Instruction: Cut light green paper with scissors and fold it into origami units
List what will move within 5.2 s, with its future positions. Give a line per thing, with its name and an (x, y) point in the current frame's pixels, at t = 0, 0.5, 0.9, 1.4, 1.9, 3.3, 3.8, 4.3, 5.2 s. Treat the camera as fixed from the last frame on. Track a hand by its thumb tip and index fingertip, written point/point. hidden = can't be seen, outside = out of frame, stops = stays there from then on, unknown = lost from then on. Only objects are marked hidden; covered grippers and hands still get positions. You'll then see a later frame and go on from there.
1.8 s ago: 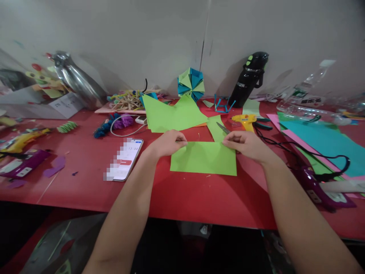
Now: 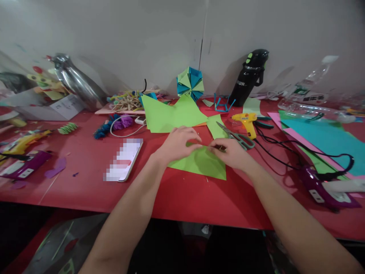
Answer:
folded light green paper sheet: (200, 162) (203, 157) (207, 147) (201, 133) (210, 158) (206, 150) (206, 164) stops
left hand: (200, 144)/(199, 143) (183, 141)/(183, 143) (172, 128)/(171, 130) (189, 128)/(187, 130) (204, 141)/(200, 142) (204, 139)/(199, 134) (207, 153)/(208, 146) (206, 150)/(206, 147) (205, 149)/(203, 148)
right hand: (209, 148)/(210, 153) (214, 144)/(213, 148) (222, 139)/(221, 142) (226, 128)/(231, 120) (215, 140)/(213, 138) (215, 138)/(218, 134) (212, 147)/(211, 143) stops

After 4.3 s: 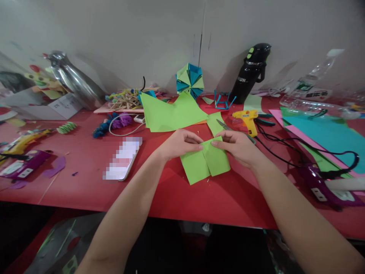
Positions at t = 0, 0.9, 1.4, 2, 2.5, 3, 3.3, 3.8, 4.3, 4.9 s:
folded light green paper sheet: (205, 161) (204, 160) (203, 149) (212, 137) (218, 131) (213, 142) (213, 145) (210, 146) (212, 144) (212, 143)
left hand: (206, 148)/(206, 145) (204, 147)/(202, 147) (204, 138)/(200, 139) (202, 134)/(198, 129) (196, 132)/(197, 124) (203, 132)/(207, 125) (206, 133)/(210, 126) (207, 133)/(215, 131) (207, 133)/(208, 130) (206, 134)/(208, 132)
right hand: (212, 145)/(213, 139) (211, 146)/(212, 141) (211, 146)/(209, 132) (215, 138)/(215, 130) (221, 137)/(220, 132) (222, 134)/(214, 128) (215, 137)/(216, 137) (219, 135)/(220, 133) (225, 134)/(222, 134) (225, 138)/(222, 137)

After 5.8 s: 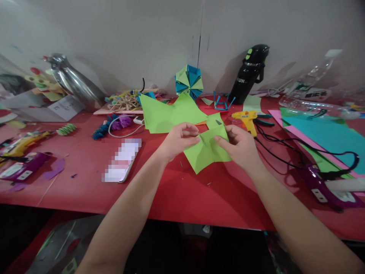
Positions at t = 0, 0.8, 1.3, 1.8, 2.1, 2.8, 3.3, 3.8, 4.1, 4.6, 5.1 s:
folded light green paper sheet: (206, 150) (209, 148) (210, 152) (207, 153) (204, 175) (199, 176) (192, 159) (204, 146) (200, 137) (211, 145) (214, 142)
left hand: (203, 137)/(199, 133) (208, 137)/(203, 133) (207, 141)/(204, 136) (204, 139)/(202, 134) (208, 152)/(206, 153) (205, 144)/(202, 150) (194, 133)/(192, 138) (197, 131)/(193, 131) (193, 135)/(192, 135) (203, 130)/(205, 128) (209, 137)/(210, 129)
right hand: (215, 138)/(216, 134) (222, 131)/(221, 134) (225, 129)/(225, 131) (221, 131)/(221, 136) (210, 145)/(211, 149) (204, 150)/(216, 158) (209, 141)/(223, 153) (211, 137)/(212, 138) (202, 155)/(208, 126) (212, 138)/(207, 135) (215, 135)/(216, 135)

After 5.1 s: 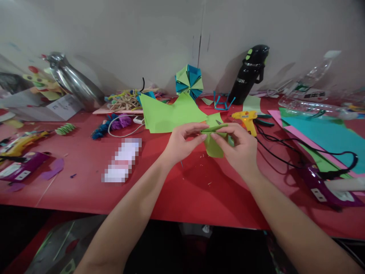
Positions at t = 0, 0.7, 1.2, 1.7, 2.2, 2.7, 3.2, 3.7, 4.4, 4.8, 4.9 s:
folded light green paper sheet: (214, 142) (215, 147) (211, 145) (204, 148) (202, 148) (204, 148) (209, 145) (209, 138) (212, 134) (211, 134) (209, 133)
left hand: (210, 137)/(210, 129) (208, 140)/(205, 132) (208, 136)/(204, 131) (208, 137)/(209, 129) (209, 137)/(208, 132) (207, 132)/(205, 127) (208, 133)/(202, 138) (210, 135)/(196, 145) (206, 134)/(195, 146) (202, 135)/(193, 145) (201, 135)/(193, 144)
right hand: (216, 135)/(217, 134) (217, 135)/(222, 138) (216, 138)/(228, 132) (215, 139)/(215, 139) (214, 138)/(212, 138) (216, 137)/(214, 138) (221, 131)/(218, 134) (226, 127)/(222, 130) (230, 123)/(226, 126) (227, 124)/(224, 127) (226, 125)/(223, 129)

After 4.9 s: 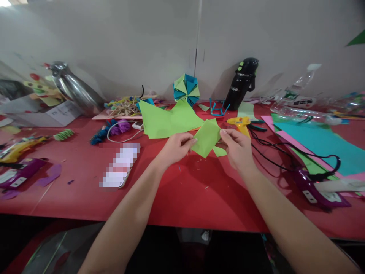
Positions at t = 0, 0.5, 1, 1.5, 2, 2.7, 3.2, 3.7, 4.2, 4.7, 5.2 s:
folded light green paper sheet: (206, 139) (204, 141) (201, 161) (199, 158) (199, 155) (195, 151) (198, 148) (196, 148) (208, 186) (206, 180) (209, 204)
left hand: (198, 140)/(191, 149) (195, 141)/(188, 149) (202, 148)/(201, 151) (199, 143)/(195, 148) (196, 141)/(195, 145) (193, 138)/(192, 142) (193, 135)/(192, 140) (190, 137)/(189, 140) (196, 174)/(192, 175) (194, 178)/(191, 182) (204, 196)/(195, 201)
right hand: (221, 131)/(219, 134) (209, 137)/(212, 129) (203, 150)/(205, 155) (203, 145)/(206, 152) (203, 146)/(209, 152) (208, 142)/(209, 148) (211, 138)/(215, 148) (209, 140)/(215, 149) (219, 175)/(238, 185) (220, 183)/(220, 188) (224, 187)/(228, 199)

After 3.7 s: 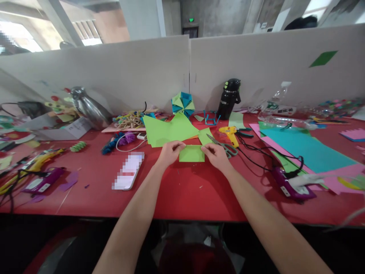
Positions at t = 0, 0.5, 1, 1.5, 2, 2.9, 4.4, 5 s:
folded light green paper sheet: (192, 154) (200, 183) (198, 178) (200, 196) (201, 188) (190, 184) (197, 201) (201, 228)
left hand: (186, 144)/(186, 147) (190, 174)/(188, 175) (189, 177)/(187, 180) (196, 190)/(190, 195) (204, 198)/(192, 167) (175, 185)/(191, 172) (191, 193)/(197, 184) (200, 190)/(201, 187)
right hand: (202, 147)/(207, 154) (207, 173)/(222, 181) (208, 179)/(209, 185) (210, 182)/(215, 192) (211, 174)/(214, 185) (207, 180)/(205, 163) (210, 180)/(202, 177) (218, 190)/(200, 195)

